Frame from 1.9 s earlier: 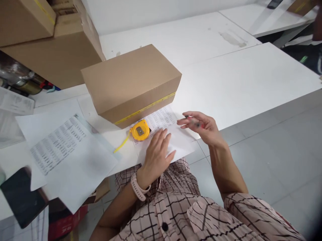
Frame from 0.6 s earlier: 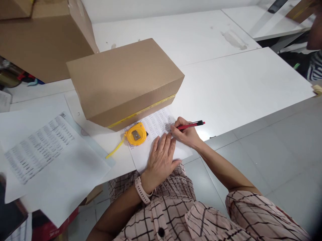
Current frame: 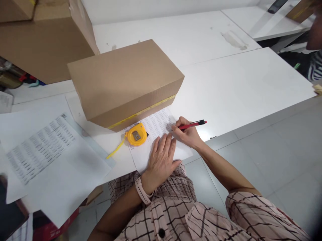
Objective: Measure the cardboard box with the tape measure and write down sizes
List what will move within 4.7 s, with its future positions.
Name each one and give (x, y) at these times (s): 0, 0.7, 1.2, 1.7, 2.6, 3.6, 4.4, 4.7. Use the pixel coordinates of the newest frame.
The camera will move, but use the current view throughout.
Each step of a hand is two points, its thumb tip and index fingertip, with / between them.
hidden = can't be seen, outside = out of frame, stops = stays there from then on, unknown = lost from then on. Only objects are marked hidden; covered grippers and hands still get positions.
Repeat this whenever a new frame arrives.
yellow tape measure: (137, 135) (137, 135) (137, 135) (137, 135) (133, 149) (30, 103) (34, 97) (155, 170)
red and black pen: (190, 125) (189, 125) (190, 125) (188, 134) (170, 170) stops
left hand: (181, 159)/(174, 139) (181, 159)/(174, 139) (181, 159)/(174, 139) (169, 156)/(170, 146) (144, 159)/(135, 138) outside/(17, 94) outside/(28, 89) (156, 192)/(153, 152)
right hand: (172, 126)/(179, 130) (172, 125)/(180, 129) (172, 125)/(180, 129) (178, 125)/(177, 124) (163, 133)/(164, 133) (167, 41)/(174, 44) (154, 43)/(169, 54) (120, 29)/(134, 44)

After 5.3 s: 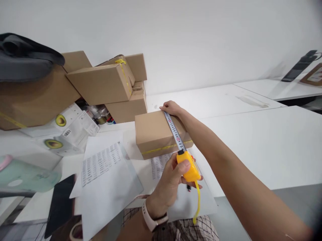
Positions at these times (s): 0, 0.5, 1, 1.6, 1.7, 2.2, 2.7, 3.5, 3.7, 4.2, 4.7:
yellow tape measure: (188, 166) (139, 163) (134, 137) (180, 170) (180, 172) (183, 176) (181, 178) (175, 193) (179, 197) (179, 193) (145, 122)
red and black pen: (189, 187) (189, 187) (189, 187) (189, 187) (189, 187) (189, 187) (189, 187) (189, 187) (189, 187) (189, 187) (192, 174)
brown cardboard box with yellow tape: (163, 133) (163, 133) (166, 125) (162, 119) (162, 119) (162, 120) (162, 121) (161, 126) stops
left hand: (191, 161)/(192, 159) (143, 165)/(137, 154) (140, 137)/(135, 129) (186, 172)/(182, 160) (188, 173)/(183, 161) (191, 180)/(181, 163) (189, 182)/(180, 164) (181, 207)/(172, 177) (183, 212)/(175, 179) (185, 209)/(169, 174) (157, 139)/(147, 117)
right hand: (159, 109)/(165, 111) (201, 112)/(194, 115) (183, 102)/(181, 105) (177, 101)/(166, 94) (176, 101)/(164, 97) (174, 100)/(164, 99) (175, 100)/(165, 99) (190, 129)/(179, 125) (198, 124)/(183, 124) (181, 178)/(182, 180) (188, 170)/(190, 161)

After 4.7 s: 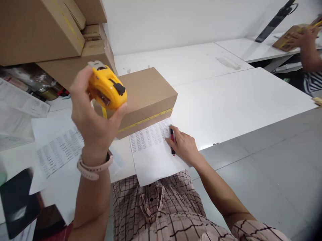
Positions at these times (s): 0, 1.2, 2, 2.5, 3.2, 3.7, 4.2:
yellow tape measure: (108, 87) (122, 84) stops
red and black pen: (172, 140) (195, 129) (194, 124) stops
left hand: (128, 108)/(98, 70) (169, 125)/(171, 125) (170, 127)/(172, 126) stops
right hand: (168, 137)/(170, 128) (177, 125)/(180, 128) (177, 123)/(184, 129) (176, 124)/(184, 129) (177, 124)/(185, 129) stops

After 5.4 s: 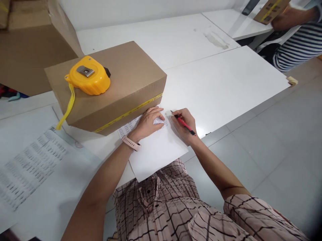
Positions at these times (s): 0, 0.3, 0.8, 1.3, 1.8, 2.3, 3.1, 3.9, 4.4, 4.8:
yellow tape measure: (90, 76) (90, 76) (92, 76) (90, 94) outside (10, 101) (16, 102) (28, 73) outside (4, 96)
red and black pen: (184, 124) (154, 130) stops
left hand: (162, 123)/(163, 121) (160, 116)/(165, 114) (104, 80)/(88, 63) (74, 79)/(89, 74) outside outside/(10, 89) outside/(15, 88) outside/(19, 43) unknown
right hand: (174, 118)/(173, 117) (175, 123)/(165, 113) (183, 114)/(176, 108) (99, 64)/(109, 77) (140, 30)/(148, 20) unknown

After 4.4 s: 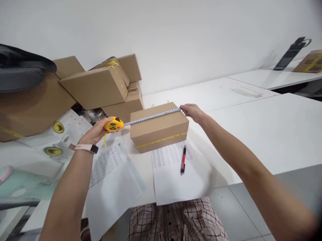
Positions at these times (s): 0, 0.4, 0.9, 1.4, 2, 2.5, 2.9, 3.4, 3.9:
yellow tape measure: (114, 125) (118, 124) (117, 126) (170, 152) (159, 158) (131, 147) (139, 134) (175, 162) (176, 163)
brown cardboard box with yellow tape: (159, 127) (159, 127) (159, 127) (159, 127) (159, 127) (156, 126) (157, 118) (154, 116) (153, 117)
right hand: (180, 106)/(182, 108) (172, 109)/(174, 112) (176, 102)/(182, 106) (152, 106)/(156, 107) (164, 91)/(164, 98) (179, 115)/(178, 110) (168, 96)/(165, 101) (162, 92)/(163, 99) (156, 95)/(162, 97)

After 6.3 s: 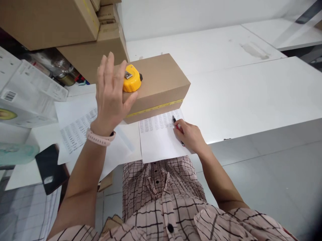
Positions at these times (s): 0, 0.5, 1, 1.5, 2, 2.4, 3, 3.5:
red and black pen: (178, 130) (184, 143) (166, 132) (165, 135) stops
left hand: (140, 97)/(127, 67) (166, 164)/(159, 142) (149, 153)/(154, 140) stops
right hand: (177, 128)/(175, 127) (176, 146)/(174, 137) (147, 130)/(150, 133) (150, 133)/(155, 137) stops

